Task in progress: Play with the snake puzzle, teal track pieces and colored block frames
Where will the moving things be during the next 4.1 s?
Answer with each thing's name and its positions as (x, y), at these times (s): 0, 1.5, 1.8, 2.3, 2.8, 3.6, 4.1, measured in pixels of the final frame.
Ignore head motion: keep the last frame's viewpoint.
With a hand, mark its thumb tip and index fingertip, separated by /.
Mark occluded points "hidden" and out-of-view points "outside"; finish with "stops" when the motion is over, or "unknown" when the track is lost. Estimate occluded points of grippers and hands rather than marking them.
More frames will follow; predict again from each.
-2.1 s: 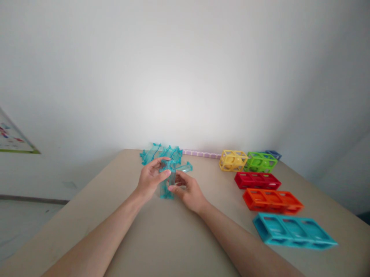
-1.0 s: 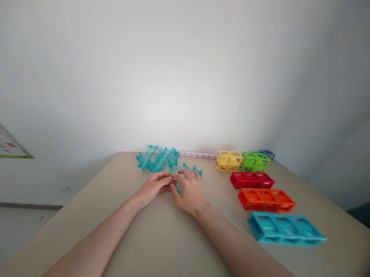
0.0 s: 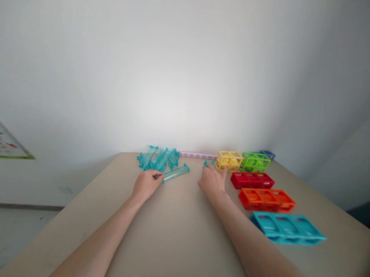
straight teal track half: (175, 173) (172, 191) (173, 191) (172, 192) (178, 192) (180, 197) (182, 190)
straight teal track half: hidden (143, 159) (143, 159) (142, 160) (144, 155) (155, 179) (160, 187)
left hand: (162, 175)/(163, 176) (159, 173)/(155, 165) (158, 170)/(154, 164) (149, 166)/(145, 169) (150, 168)/(146, 160) (157, 169)/(162, 172) (169, 173)/(171, 180)
right hand: (206, 178)/(202, 174) (172, 197)/(162, 189) (171, 195)/(163, 190) (170, 197)/(164, 190) (171, 195)/(166, 185) (174, 197)/(182, 191) (177, 177)/(177, 186)

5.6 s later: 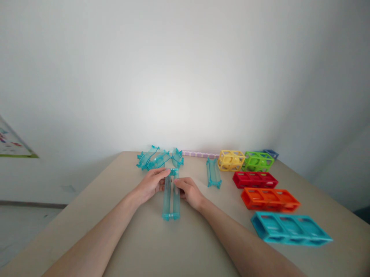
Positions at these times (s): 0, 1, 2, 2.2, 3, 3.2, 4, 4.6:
straight teal track half: hidden (178, 197) (174, 197) (175, 198) (175, 182) (164, 169) (166, 169) (170, 175)
straight teal track half: (167, 196) (160, 195) (165, 196) (167, 198) (168, 185) (159, 173) (161, 173) (164, 179)
left hand: (171, 171)/(170, 176) (170, 169)/(170, 175) (171, 171)/(172, 175) (170, 171)/(170, 175) (164, 164)/(161, 168) (153, 159)/(151, 164) (153, 159)/(152, 164) (158, 161)/(156, 164)

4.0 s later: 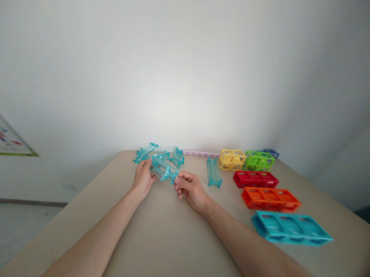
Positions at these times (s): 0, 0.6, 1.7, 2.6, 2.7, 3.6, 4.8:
straight teal track half: (166, 168) (170, 173) (188, 179) (216, 196) (216, 196) (222, 196) (223, 195)
straight teal track half: (161, 172) (165, 178) (187, 185) (216, 204) (216, 204) (222, 203) (223, 203)
left hand: (154, 158)/(152, 163) (158, 160)/(156, 163) (178, 180)/(178, 178) (197, 206)/(201, 200) (196, 205)/(200, 193) (203, 205)/(204, 197) (148, 166)/(151, 165)
right hand: (175, 179)/(178, 183) (200, 174)/(197, 164) (162, 219)/(154, 220) (139, 243)/(134, 232) (139, 242)/(134, 232) (140, 242)/(138, 233) (162, 204)/(152, 203)

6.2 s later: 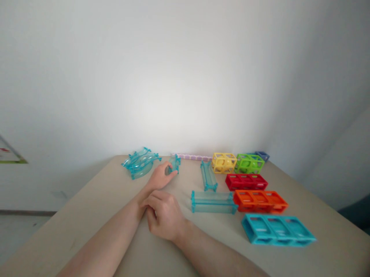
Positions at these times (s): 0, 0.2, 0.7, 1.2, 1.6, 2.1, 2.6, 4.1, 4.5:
short curved teal track half: (174, 164) (171, 173) (163, 181) (158, 186) (156, 187) (149, 192) (154, 195) (160, 195) (160, 195)
short curved teal track half: (177, 162) (172, 177) (168, 182) (163, 186) (168, 188) (167, 192) (166, 192) stops
left hand: (175, 171)/(173, 168) (165, 169)/(165, 175) (162, 180)/(165, 176) (164, 182)/(160, 181) (165, 185)/(161, 179) (153, 182)/(156, 186) (160, 188)/(163, 185) (167, 194)/(167, 176) (167, 193)/(166, 176)
right hand: (149, 211)/(141, 210) (149, 210)/(141, 210) (165, 184)/(172, 172) (162, 185)/(167, 181) (163, 185)/(170, 188) (161, 190)/(164, 188) (161, 190)/(162, 188) (162, 192)/(164, 188) (163, 193)/(163, 187)

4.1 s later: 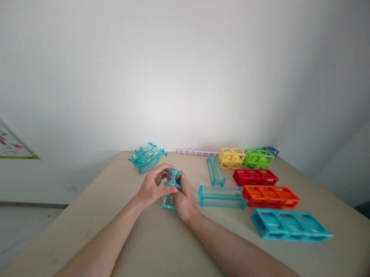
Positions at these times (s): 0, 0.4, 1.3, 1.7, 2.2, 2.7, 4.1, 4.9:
short curved teal track half: (169, 189) (170, 190) (168, 188) (166, 175) (170, 175) (182, 172) (191, 161) (191, 163)
short curved teal track half: (176, 189) (176, 190) (173, 188) (169, 172) (172, 172) (183, 168) (191, 158) (192, 159)
left hand: (176, 189)/(175, 171) (176, 187)/(175, 171) (172, 170)/(171, 167) (162, 164)/(159, 157) (167, 172)/(163, 171) (176, 175)/(177, 169) (192, 167)/(183, 149) (184, 159)/(181, 154)
right hand: (171, 186)/(173, 183) (172, 187)/(172, 182) (173, 178)/(171, 182) (169, 187)/(173, 170) (157, 204)/(151, 196) (152, 209)/(147, 204) (139, 252)/(142, 244) outside/(137, 242)

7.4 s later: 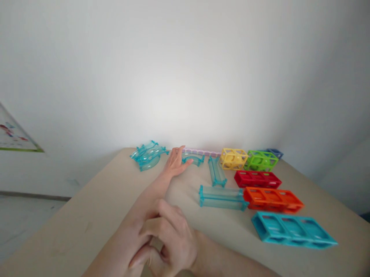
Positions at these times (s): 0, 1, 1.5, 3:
long wavy teal track piece: (145, 151) (145, 151) (145, 151) (147, 143)
left hand: (191, 160)/(185, 146) (191, 160)/(185, 147) (184, 157)/(184, 150) (139, 154)/(137, 155)
right hand: (131, 270)/(143, 236) (127, 276)/(155, 229) (138, 251)/(154, 228) (167, 190)/(167, 177)

